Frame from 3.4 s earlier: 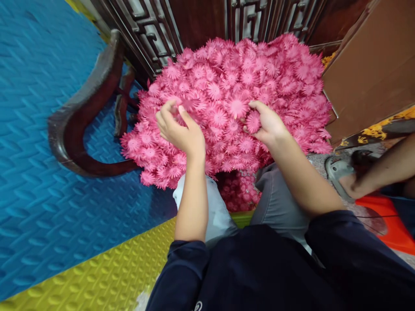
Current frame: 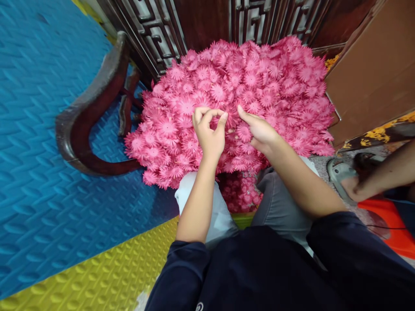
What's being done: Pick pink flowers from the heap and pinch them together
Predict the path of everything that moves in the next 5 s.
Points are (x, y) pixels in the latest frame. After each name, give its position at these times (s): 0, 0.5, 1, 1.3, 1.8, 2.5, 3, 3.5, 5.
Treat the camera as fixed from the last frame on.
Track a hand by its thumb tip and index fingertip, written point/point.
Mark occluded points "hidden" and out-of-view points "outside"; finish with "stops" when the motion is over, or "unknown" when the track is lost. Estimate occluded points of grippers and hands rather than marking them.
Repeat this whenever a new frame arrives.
round stack of pink flowers: (244, 133) (246, 131) (245, 131) (247, 132) (250, 129) (246, 131) (249, 131) (249, 129) (250, 127)
left hand: (227, 112)/(224, 116) (233, 115)/(228, 116) (229, 113)/(224, 118) (226, 111)/(221, 118) (204, 109)/(196, 103) (232, 116)/(226, 120) (226, 114)/(222, 118) (233, 116)/(226, 114) (232, 116)/(227, 112)
right hand: (234, 102)/(225, 110) (237, 99)/(226, 111) (234, 107)/(229, 108) (234, 109)/(232, 113) (242, 108)/(237, 107) (236, 110)/(231, 110) (242, 110)/(235, 109) (240, 109)/(233, 110) (241, 104)/(234, 107)

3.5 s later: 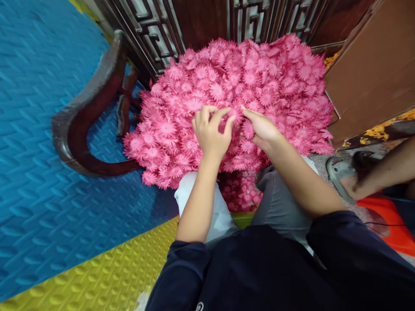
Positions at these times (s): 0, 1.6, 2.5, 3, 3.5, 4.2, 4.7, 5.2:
left hand: (233, 115)/(226, 113) (231, 115)/(226, 112) (237, 116)/(230, 116) (232, 116)/(229, 116) (232, 116)/(230, 116) (221, 110)/(220, 116) (215, 110)/(209, 107) (229, 115)/(227, 116)

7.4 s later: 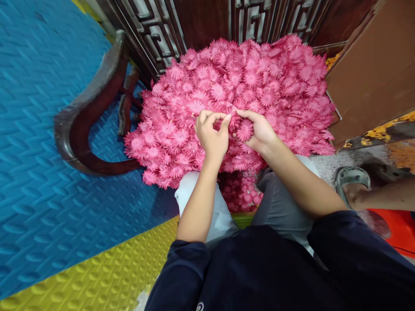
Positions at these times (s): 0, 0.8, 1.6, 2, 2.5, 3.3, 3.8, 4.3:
round stack of pink flowers: (244, 130) (251, 127) (254, 126) (250, 128) (247, 130) (245, 130) (247, 130) (250, 127)
left hand: (230, 113)/(226, 120) (195, 108)/(205, 115) (196, 107)/(196, 108) (233, 116)/(223, 107) (234, 116)/(228, 119) (228, 115)/(225, 116) (231, 116)/(228, 122) (193, 112)/(187, 105)
right hand: (235, 111)/(234, 113) (243, 108)/(242, 113) (246, 107)/(245, 110) (240, 107)/(240, 111) (236, 109)/(235, 114) (233, 108)/(233, 113) (235, 111)/(235, 115) (243, 107)/(241, 109)

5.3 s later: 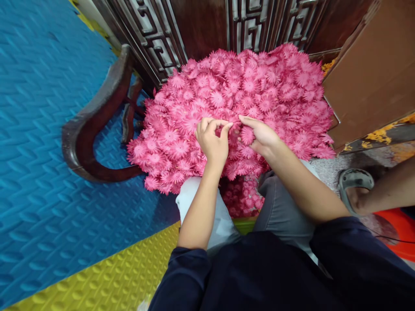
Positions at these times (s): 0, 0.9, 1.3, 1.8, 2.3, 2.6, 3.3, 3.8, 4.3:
left hand: (230, 122)/(228, 127) (229, 122)/(226, 123) (227, 119)/(225, 124) (218, 117)/(213, 115) (232, 122)/(228, 124) (233, 121)/(229, 124) (231, 123)/(228, 122) (229, 123)/(225, 126) (227, 122)/(225, 125)

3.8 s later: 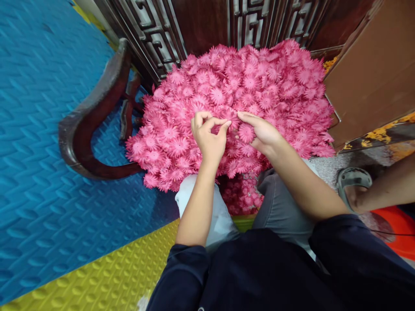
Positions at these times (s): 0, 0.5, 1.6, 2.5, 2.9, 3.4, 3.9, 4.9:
left hand: (229, 120)/(225, 123) (227, 119)/(225, 122) (229, 120)/(226, 123) (221, 116)/(216, 115) (228, 120)/(225, 124) (188, 111)/(176, 109) (229, 120)/(227, 121) (229, 120)/(226, 123)

